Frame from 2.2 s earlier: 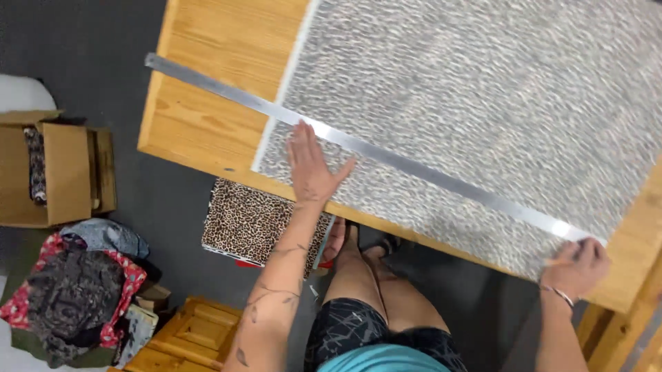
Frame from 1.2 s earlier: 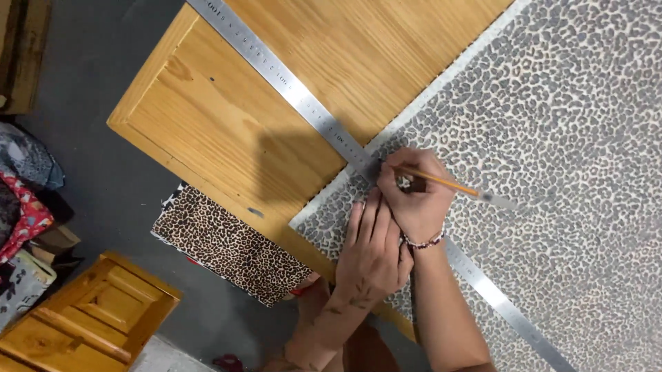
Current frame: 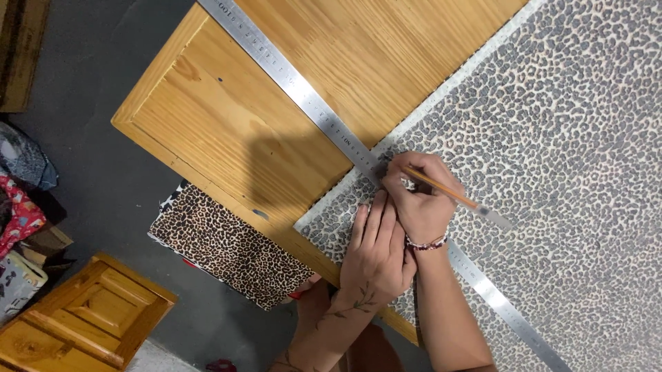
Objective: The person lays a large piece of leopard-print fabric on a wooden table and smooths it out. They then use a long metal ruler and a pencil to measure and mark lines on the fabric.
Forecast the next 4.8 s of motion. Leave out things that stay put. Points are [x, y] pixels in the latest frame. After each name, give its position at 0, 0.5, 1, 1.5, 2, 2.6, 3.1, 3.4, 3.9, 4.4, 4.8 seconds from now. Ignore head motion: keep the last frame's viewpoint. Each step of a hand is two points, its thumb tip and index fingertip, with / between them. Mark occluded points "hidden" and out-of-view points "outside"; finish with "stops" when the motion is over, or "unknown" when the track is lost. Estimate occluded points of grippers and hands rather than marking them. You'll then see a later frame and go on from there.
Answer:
long metal ruler: [403, 200] [434, 244] [459, 274] [529, 317] [597, 303] [573, 264] [560, 302] [544, 304] [656, 340] [586, 268] [558, 246]
large leopard-print fabric: [543, 176] [543, 176] [543, 176] [543, 176] [500, 194] [457, 135] [455, 132] [485, 163] [478, 178] [477, 182] [487, 217]
orange pencil: [447, 192] [474, 287] [470, 307] outside [587, 369] [562, 346] [542, 328] [522, 325] outside [552, 308] [542, 285]
left hand: [410, 244]/[402, 206] [422, 257]/[415, 215] [429, 283]/[436, 252] outside outside [439, 342]/[446, 321] [412, 269]/[414, 234] outside outside outside/[561, 302] outside/[518, 332]
right hand: [396, 166]/[394, 165] [483, 243]/[473, 236] [480, 303]/[495, 289] [573, 348]/[559, 329] [595, 348]/[624, 336] [548, 295]/[615, 273] [559, 331]/[559, 317] [540, 333]/[543, 318] outside/[650, 349] [576, 294]/[591, 275] [563, 266]/[578, 245]

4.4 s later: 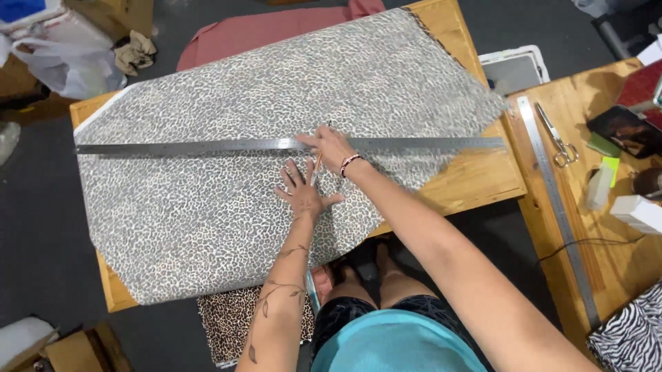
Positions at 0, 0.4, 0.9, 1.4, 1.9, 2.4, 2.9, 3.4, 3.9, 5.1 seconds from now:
long metal ruler: [290, 144] [277, 150] [284, 153] [286, 151] [292, 145] [293, 128] [290, 120] [293, 118] [294, 121] [327, 99]
large leopard-print fabric: [269, 160] [288, 165] [298, 160] [296, 172] [309, 177] [299, 187] [299, 178] [299, 168] [299, 168] [353, 153]
orange pencil: [317, 165] [304, 164] [305, 164] [305, 165] [314, 159] [319, 136] [358, 123] [428, 88] [430, 85] [408, 116]
left hand: [347, 196]/[309, 161] [341, 239]/[311, 192] [316, 201]/[294, 163] [338, 248]/[317, 199] [325, 222]/[294, 180] [328, 235]/[296, 191] [294, 174]/[261, 158] [288, 175]/[258, 159] [289, 177]/[260, 159] [436, 82]/[434, 79]
right hand: [309, 152]/[298, 141] [292, 151]/[283, 140] [296, 162]/[283, 147] [298, 157]/[286, 145] [305, 152]/[296, 138] [323, 140]/[301, 118] [353, 118]/[353, 101] [426, 85]/[437, 70] [430, 84]/[440, 66] [455, 66]/[455, 61]

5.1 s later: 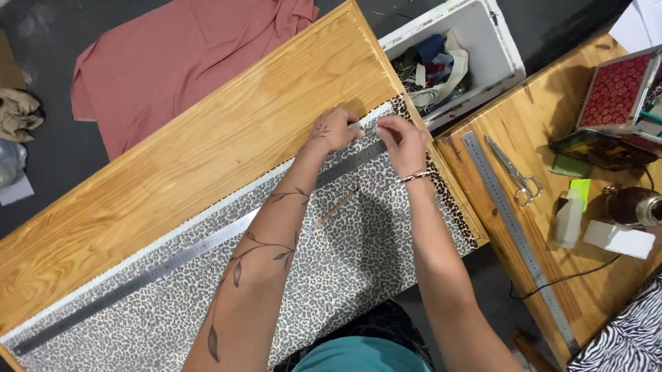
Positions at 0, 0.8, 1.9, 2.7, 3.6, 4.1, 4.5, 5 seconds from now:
large leopard-print fabric: [284, 263] [282, 257] [275, 262] [275, 266] [271, 266] [271, 268] [244, 278] [244, 278]
left hand: [363, 133]/[360, 127] [365, 128]/[362, 122] [362, 128]/[359, 124] [359, 127]/[359, 130] [353, 147]/[354, 134] [353, 148]/[355, 124] [333, 126]/[330, 108] [327, 190]/[328, 173]
right hand: [378, 129]/[376, 124] [389, 138]/[383, 135] [374, 137]/[377, 139] [368, 140]/[373, 143] [367, 140]/[369, 143] [362, 142]/[366, 146] [372, 144]/[370, 134] [379, 160]/[380, 144]

